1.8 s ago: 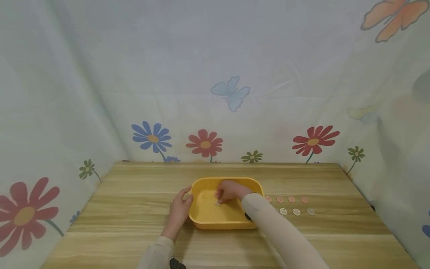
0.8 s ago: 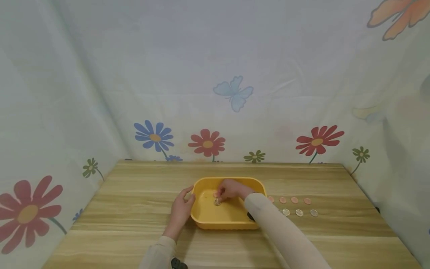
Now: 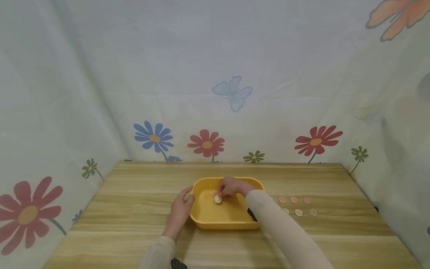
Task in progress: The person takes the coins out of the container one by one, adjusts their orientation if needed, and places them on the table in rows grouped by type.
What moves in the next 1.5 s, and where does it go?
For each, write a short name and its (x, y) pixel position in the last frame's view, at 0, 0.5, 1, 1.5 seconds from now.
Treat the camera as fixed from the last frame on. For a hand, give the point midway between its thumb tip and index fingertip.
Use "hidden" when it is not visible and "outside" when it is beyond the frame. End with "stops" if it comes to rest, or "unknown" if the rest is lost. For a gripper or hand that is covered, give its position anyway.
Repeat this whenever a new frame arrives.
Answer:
pale silver-gold coin: (218, 199) (219, 194) (228, 186) (245, 187)
right hand: (216, 194) (217, 190) (226, 181) (243, 183)

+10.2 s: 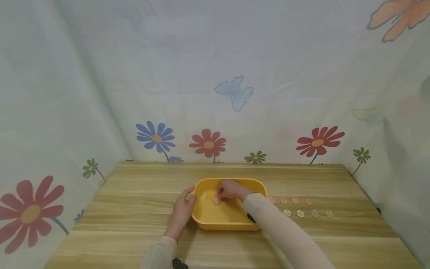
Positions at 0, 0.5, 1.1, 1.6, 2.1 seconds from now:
copper coin: (217, 200) (218, 195) (221, 184) (235, 184) (255, 190)
right hand: (216, 197) (217, 190) (220, 181) (234, 180) (251, 186)

